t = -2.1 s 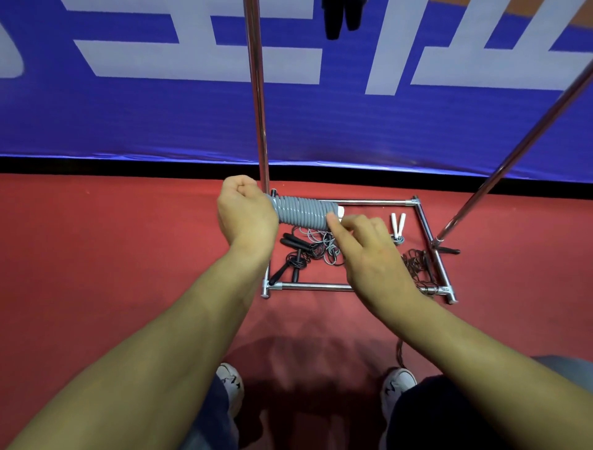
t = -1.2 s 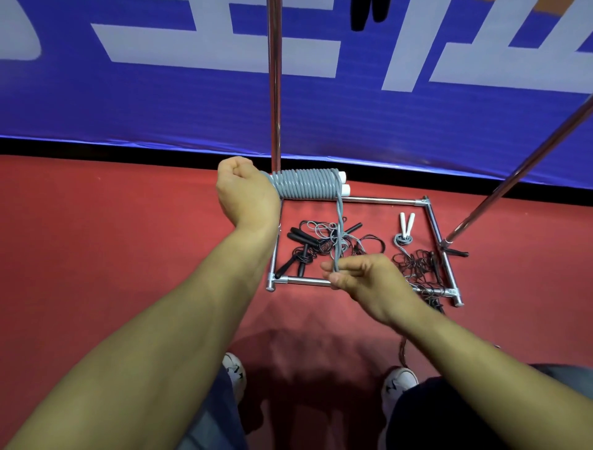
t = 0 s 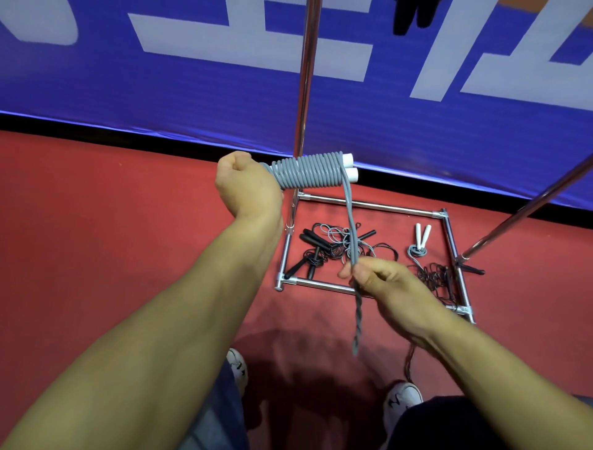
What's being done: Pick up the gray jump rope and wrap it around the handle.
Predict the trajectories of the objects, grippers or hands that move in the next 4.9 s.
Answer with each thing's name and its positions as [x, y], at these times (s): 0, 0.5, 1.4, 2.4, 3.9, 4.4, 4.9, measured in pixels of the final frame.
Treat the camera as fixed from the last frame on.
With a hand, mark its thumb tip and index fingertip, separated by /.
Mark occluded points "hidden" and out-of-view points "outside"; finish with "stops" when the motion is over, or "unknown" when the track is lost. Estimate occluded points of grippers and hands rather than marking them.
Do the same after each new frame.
gray jump rope with white handles: [309, 172] [325, 181] [348, 210] [349, 208] [330, 181] [341, 192] [321, 175]
left hand: [242, 163]/[253, 155] [259, 174]/[270, 164] [308, 182]/[317, 185] [299, 169]/[314, 172] [269, 159]/[285, 155] [278, 169]/[295, 164] [259, 163]/[273, 158]
right hand: [344, 265]/[337, 284] [363, 257]/[345, 259] [387, 243]/[379, 242] [355, 243]/[340, 273] [352, 275]/[351, 272] [356, 270]/[339, 270] [362, 259]/[350, 258]

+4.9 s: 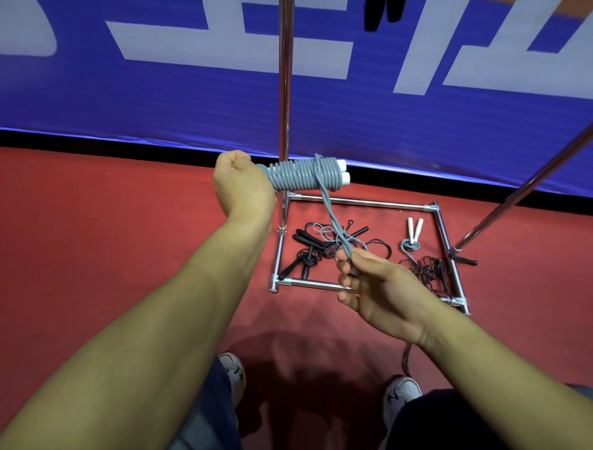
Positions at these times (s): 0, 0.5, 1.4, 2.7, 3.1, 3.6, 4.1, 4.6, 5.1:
gray jump rope with white handles: [301, 174] [325, 191] [310, 185] [336, 201] [358, 246] [352, 276] [346, 270] [348, 270] [350, 274]
left hand: [239, 165]/[253, 160] [259, 168]/[276, 163] [247, 167]/[262, 162] [272, 173]/[291, 176] [321, 183]/[338, 181] [374, 204]/[369, 232] [362, 197]/[367, 215] [367, 189]/[368, 209] [365, 195]/[365, 215]
right hand: [346, 256]/[335, 256] [335, 273]/[320, 282] [364, 255]/[352, 246] [332, 233]/[350, 248] [334, 258]/[324, 259] [357, 231]/[354, 229] [369, 215]/[356, 211] [370, 204]/[364, 217] [357, 227]/[346, 213]

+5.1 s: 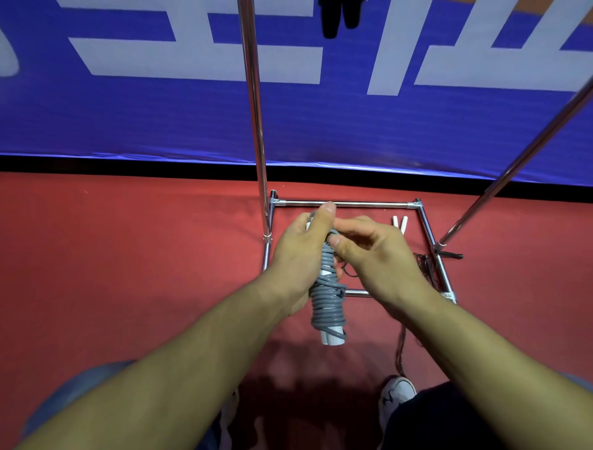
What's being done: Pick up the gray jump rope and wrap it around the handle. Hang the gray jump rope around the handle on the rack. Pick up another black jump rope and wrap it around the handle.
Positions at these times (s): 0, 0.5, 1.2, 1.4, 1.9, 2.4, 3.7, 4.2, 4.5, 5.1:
gray jump rope with white handles: [327, 284] [302, 295] [328, 293] [413, 277] [460, 85] outside outside stops
left hand: [335, 203]/[337, 224] [333, 225]/[341, 214] [412, 167]/[417, 155] unknown
right hand: [330, 237]/[317, 223] [328, 215]/[344, 227] [499, 201]/outside unknown

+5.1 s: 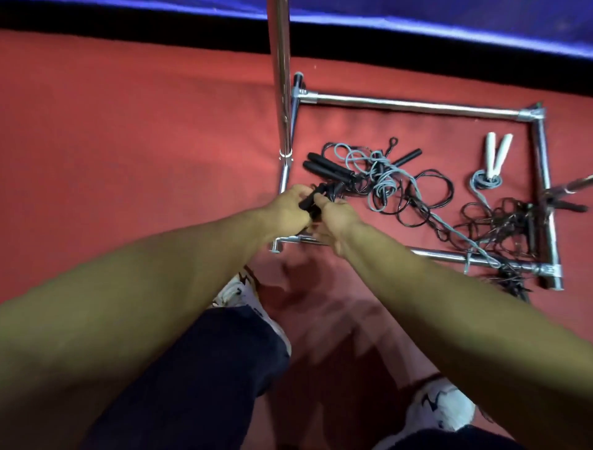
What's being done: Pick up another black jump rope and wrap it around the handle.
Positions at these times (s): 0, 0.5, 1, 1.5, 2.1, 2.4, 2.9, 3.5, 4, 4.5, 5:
black jump rope with thick black handles: [315, 201] [490, 328] [482, 267] [460, 249] [448, 230] [443, 232] [442, 255] [434, 236] [435, 233] [452, 275] [525, 214]

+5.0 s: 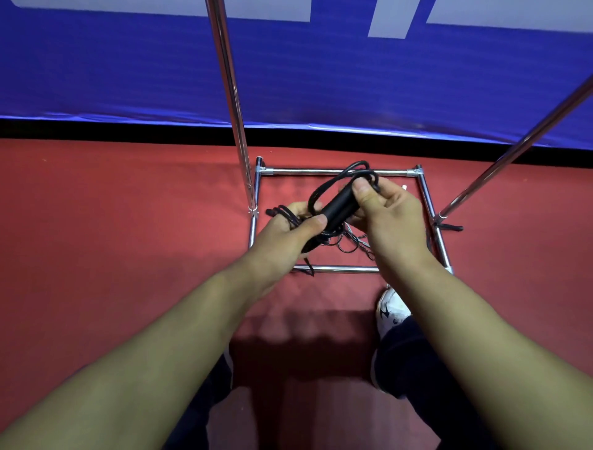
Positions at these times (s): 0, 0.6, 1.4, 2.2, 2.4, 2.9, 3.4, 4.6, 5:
black jump rope with thick black handles: [334, 212] [355, 221] [307, 203] [38, 149] outside [71, 268] outside [162, 389] outside
left hand: [323, 219]/[326, 210] [299, 229]/[281, 269] [321, 218]/[324, 201] unknown
right hand: [354, 183]/[346, 186] [378, 175]/[371, 192] [328, 210]/[341, 198] [354, 212]/[338, 214] [429, 122]/[402, 132] outside [500, 133]/[518, 87] [249, 365]/[213, 336] [474, 75]/[454, 53]

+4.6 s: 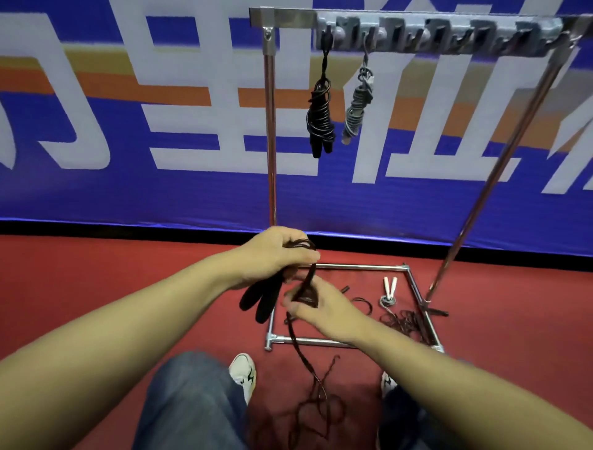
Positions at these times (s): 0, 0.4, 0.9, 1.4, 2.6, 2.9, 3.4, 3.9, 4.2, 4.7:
black jump rope with thick black handles: [266, 289] [223, 242] [272, 271] [311, 298] [315, 275] [322, 273] [328, 271] [328, 284] [317, 295] [307, 267]
left hand: [320, 258]/[308, 263] [282, 204]/[264, 209] [286, 220]/[300, 222] [317, 262]/[331, 255] [298, 266]/[307, 260] [303, 268]/[309, 264] [309, 254]/[315, 271] [301, 258]/[311, 258] [301, 266]/[309, 270] [283, 246]/[293, 250]
right hand: [288, 304]/[278, 284] [367, 206]/[357, 200] [359, 239]/[359, 189] [330, 284]/[319, 274] [312, 288]/[308, 293] [323, 264]/[313, 274] [328, 264]/[322, 272] [311, 295]/[310, 293] [334, 267]/[330, 263] [301, 291]/[296, 306]

